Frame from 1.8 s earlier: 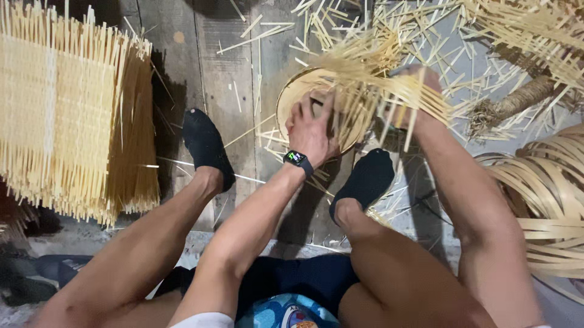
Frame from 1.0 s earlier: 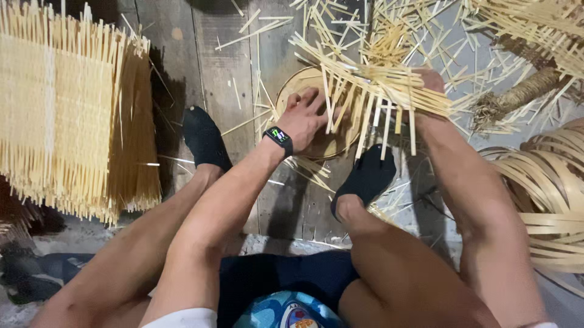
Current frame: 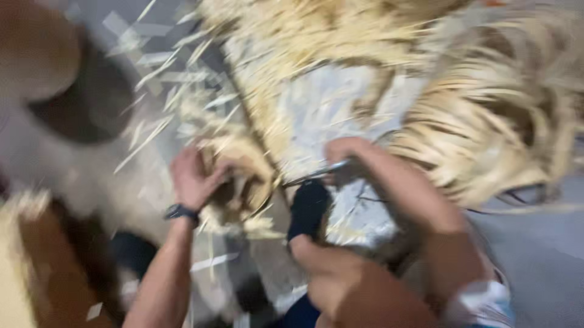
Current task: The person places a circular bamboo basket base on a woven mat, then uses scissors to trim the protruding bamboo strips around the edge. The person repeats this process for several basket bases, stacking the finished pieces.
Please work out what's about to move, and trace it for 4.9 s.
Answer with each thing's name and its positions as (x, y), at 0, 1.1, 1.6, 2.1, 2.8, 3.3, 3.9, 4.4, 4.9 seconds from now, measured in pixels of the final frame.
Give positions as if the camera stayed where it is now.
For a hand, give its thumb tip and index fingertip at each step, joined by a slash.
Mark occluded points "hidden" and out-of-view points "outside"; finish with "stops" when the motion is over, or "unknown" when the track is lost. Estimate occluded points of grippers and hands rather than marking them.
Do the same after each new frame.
large dark-handled scissors: (321, 171) (310, 102) stops
round woven bamboo tray: (234, 178) (242, 187) (249, 183) (249, 169) (238, 168) (232, 160) (205, 169) (31, 57) outside
round wooden mold with block base: (237, 179) (242, 189) (249, 183) (248, 169) (253, 166) (259, 161) (327, 130) (335, 129) (333, 130)
left hand: (228, 167)/(205, 149) (228, 154)/(214, 141) (213, 169)/(208, 170) (229, 196)/(232, 199) (228, 200)/(223, 192) (207, 179)/(204, 164) (252, 176)/(238, 161) (21, 73)/(25, 51) outside
right hand: (328, 171)/(334, 167) (265, 171)/(269, 170) (285, 171)/(286, 168) (283, 173)/(282, 178) (263, 183)/(286, 140) (277, 161)/(262, 157) (320, 144)/(356, 112) (327, 143)/(365, 112) (325, 144)/(360, 109)

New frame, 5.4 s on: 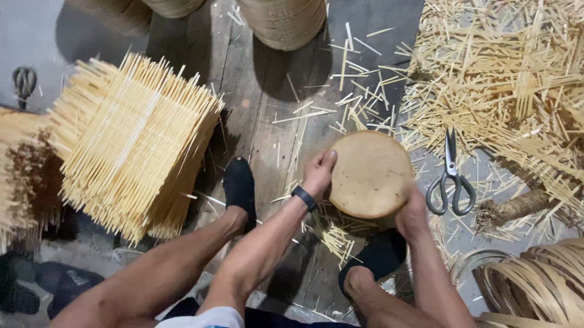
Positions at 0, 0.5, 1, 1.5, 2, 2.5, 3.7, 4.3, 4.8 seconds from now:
round wooden mold with block base: (370, 174) (350, 160) (350, 160) (350, 160) hidden hidden hidden hidden hidden
square woven bamboo mat: (139, 144) (135, 130) (139, 123) (124, 101) (356, 161) (356, 159) (355, 152) stops
thin bamboo hoop: hidden hidden hidden hidden hidden hidden (471, 156) (366, 154) (352, 160)
left hand: (335, 155)/(338, 153) (185, 149)/(163, 147) (179, 151)/(162, 146) (144, 112)/(147, 125) (325, 222)/(340, 207) (320, 197)/(347, 174) (377, 111)/(402, 120) (316, 118)/(317, 134) (310, 149)/(308, 141)
right hand: (408, 181)/(393, 171) (388, 186)/(379, 194) (389, 196)/(381, 199) (393, 195)/(384, 197) (397, 185)/(399, 176) (391, 179)/(396, 171) (567, 209)/(534, 196) (427, 153)/(419, 163) (394, 167)/(400, 162)

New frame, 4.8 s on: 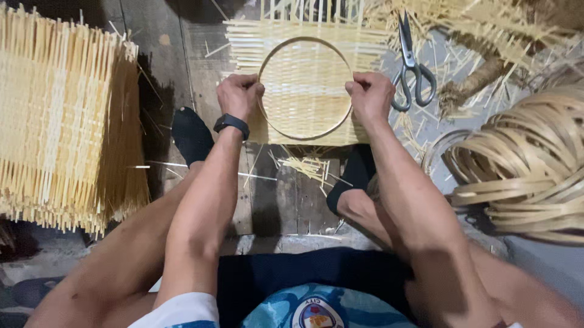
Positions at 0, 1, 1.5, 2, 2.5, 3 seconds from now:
square woven bamboo mat: (307, 80) (307, 80) (310, 92) (312, 90) (310, 94) (308, 97)
left hand: (258, 88)/(253, 80) (264, 92)/(260, 88) (308, 56)/(308, 44) (310, 44)/(307, 44) (305, 45)/(295, 57) (305, 42)/(291, 35)
right hand: (350, 84)/(355, 76) (352, 93)/(355, 87) (284, 148)/(288, 106) (317, 64)/(320, 45) (322, 45)/(322, 48) (329, 35)/(333, 40)

